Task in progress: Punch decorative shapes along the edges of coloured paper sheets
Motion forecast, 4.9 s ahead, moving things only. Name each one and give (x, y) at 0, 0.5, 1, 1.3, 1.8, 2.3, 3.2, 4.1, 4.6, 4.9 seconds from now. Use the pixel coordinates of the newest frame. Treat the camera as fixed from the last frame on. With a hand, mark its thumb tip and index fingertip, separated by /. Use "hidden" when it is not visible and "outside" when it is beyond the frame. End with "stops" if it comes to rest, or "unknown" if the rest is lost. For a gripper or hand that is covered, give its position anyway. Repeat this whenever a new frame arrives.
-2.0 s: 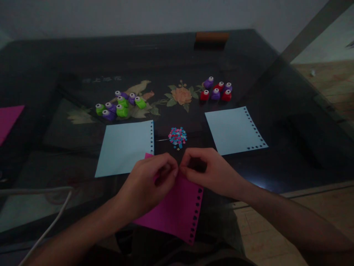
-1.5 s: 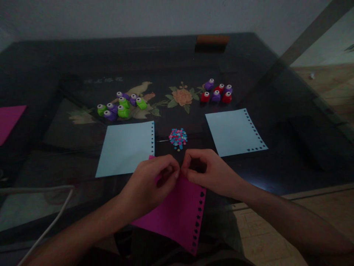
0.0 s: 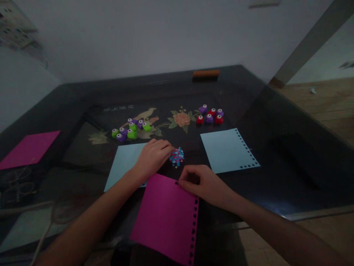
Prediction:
magenta paper sheet with punched edge: (167, 216) (166, 210) (176, 194) (177, 191) (162, 155) (159, 137) (174, 151) (196, 147) (233, 143) (231, 148)
left hand: (173, 152)/(173, 151) (165, 148)/(169, 147) (157, 157)/(170, 147) (161, 171)/(176, 165) (159, 157)/(162, 161) (153, 150)/(156, 150) (165, 158)/(167, 155) (163, 152)/(159, 142) (209, 179)/(220, 169) (205, 174)/(212, 161)
right hand: (180, 184)/(181, 188) (180, 182)/(180, 185) (186, 162)/(185, 165) (190, 155)/(191, 157) (195, 144)/(189, 158) (179, 167)/(180, 163) (196, 145)/(196, 144) (215, 137)/(217, 134) (248, 137)/(250, 132) (245, 140)/(246, 135)

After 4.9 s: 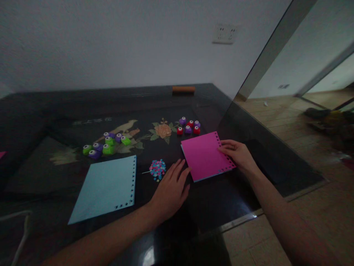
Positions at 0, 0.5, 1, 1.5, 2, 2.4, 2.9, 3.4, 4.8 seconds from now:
left hand: (186, 184)/(192, 170) (187, 185)/(194, 169) (189, 186)/(195, 170) (188, 185)/(195, 170) (189, 186)/(194, 170) (188, 186)/(194, 169) (146, 168)/(157, 160) (101, 166)/(110, 160) (110, 176)/(109, 159)
right hand: (218, 148)/(219, 143) (217, 149)/(218, 143) (216, 149)/(217, 143) (221, 148)/(221, 144) (219, 149)/(219, 146) (219, 148)/(219, 146) (222, 144)/(221, 141) (154, 155)/(150, 149) (131, 161)/(132, 160)

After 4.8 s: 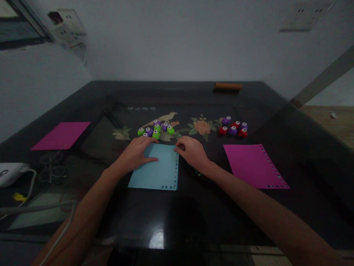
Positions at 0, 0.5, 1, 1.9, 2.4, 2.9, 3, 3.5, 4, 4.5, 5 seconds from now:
light blue paper sheet with punched edge: (157, 166) (158, 155) (187, 148) (205, 136) (205, 137) (212, 142) (213, 141) (216, 137) (216, 136) (218, 133) (233, 124)
purple craft punch: (149, 131) (149, 131) (149, 131) (149, 131) (149, 131) (149, 131) (149, 131) (148, 129) (147, 126) (147, 124) (189, 137)
left hand: (158, 158)/(158, 143) (148, 141)/(149, 140) (171, 150)/(166, 157) (187, 140)/(183, 148) (187, 140)/(183, 149) (191, 145)/(187, 154) (191, 145)/(187, 155) (156, 121)/(156, 121) (151, 132)/(145, 131) (151, 127)/(144, 125) (193, 142)/(189, 134)
right hand: (175, 149)/(177, 149) (180, 140)/(181, 141) (213, 131)/(211, 134) (234, 139)/(222, 147) (226, 147)/(221, 151) (219, 158)/(216, 154) (218, 159)/(216, 155) (221, 154)/(218, 151) (220, 153)/(218, 151) (222, 152)/(218, 149) (230, 144)/(225, 144)

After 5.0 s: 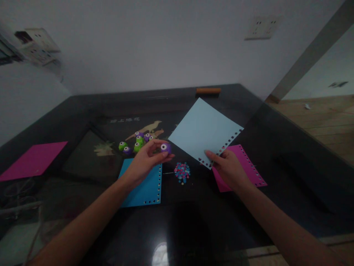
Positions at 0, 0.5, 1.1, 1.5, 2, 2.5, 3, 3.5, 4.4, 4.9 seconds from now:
light blue paper sheet with punched edge: (205, 132) (200, 135) (199, 135) (195, 138) (194, 140) (194, 140) stops
purple craft punch: (165, 149) (185, 170) stops
left hand: (170, 153)/(167, 145) (187, 170)/(186, 163) (189, 174)/(189, 165) (187, 171)/(186, 167) (188, 171)/(187, 169) (187, 171)/(187, 168) (187, 171)/(186, 169) (187, 172)/(186, 171) stops
right hand: (205, 151)/(203, 150) (201, 156)/(199, 153) (199, 159)/(199, 159) (197, 162)/(197, 163) (194, 164)/(194, 163) (194, 163)/(193, 156) (193, 164)/(192, 155) stops

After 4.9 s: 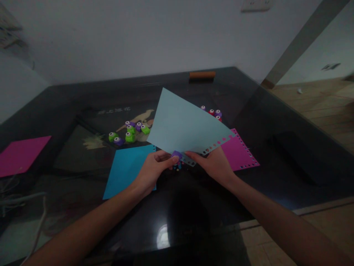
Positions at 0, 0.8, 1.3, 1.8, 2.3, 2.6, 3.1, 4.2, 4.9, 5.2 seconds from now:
light blue paper sheet with punched edge: (186, 127) (184, 129) (181, 128) (184, 129) (186, 128) (187, 129) (193, 136) (193, 192) (186, 135) (186, 130)
left hand: (180, 157)/(179, 159) (179, 157)/(178, 162) (181, 159)/(179, 163) (182, 160)/(179, 160) (182, 159)/(181, 157) (182, 159)/(181, 157) (181, 165)/(174, 151) (175, 165)/(179, 148) (178, 159)/(176, 160) (181, 166)/(180, 157)
right hand: (186, 150)/(185, 138) (185, 151)/(183, 140) (185, 152)/(184, 142) (187, 152)/(187, 142) (186, 152)/(184, 141) (185, 152)/(184, 139) (188, 157)/(183, 154) (197, 165)/(184, 163) (189, 151)/(188, 147) (191, 150)/(190, 146)

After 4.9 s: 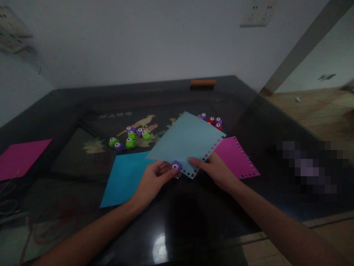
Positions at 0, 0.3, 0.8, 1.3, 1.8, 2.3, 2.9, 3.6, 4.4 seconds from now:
light blue paper sheet with punched edge: (187, 143) (187, 138) (201, 164) (188, 168) (169, 178) (181, 184) (177, 184) (178, 193) (156, 164)
purple craft punch: (176, 166) (181, 167) (197, 192) (199, 190) (198, 184) (197, 182) (199, 183) (198, 185) (207, 177)
left hand: (179, 168)/(176, 168) (182, 175)/(180, 165) (194, 197)/(193, 187) (191, 200)/(194, 189) (178, 199)/(179, 183) (180, 208)/(183, 196) (186, 216)/(186, 212) (186, 213)/(188, 194) (162, 179)/(167, 176)
right hand: (190, 159)/(189, 155) (192, 158)/(191, 155) (218, 173)/(224, 178) (198, 195)/(199, 184) (200, 189)/(196, 180) (198, 188)/(194, 179) (201, 187)/(198, 181) (201, 188)/(196, 184) (207, 181)/(206, 171)

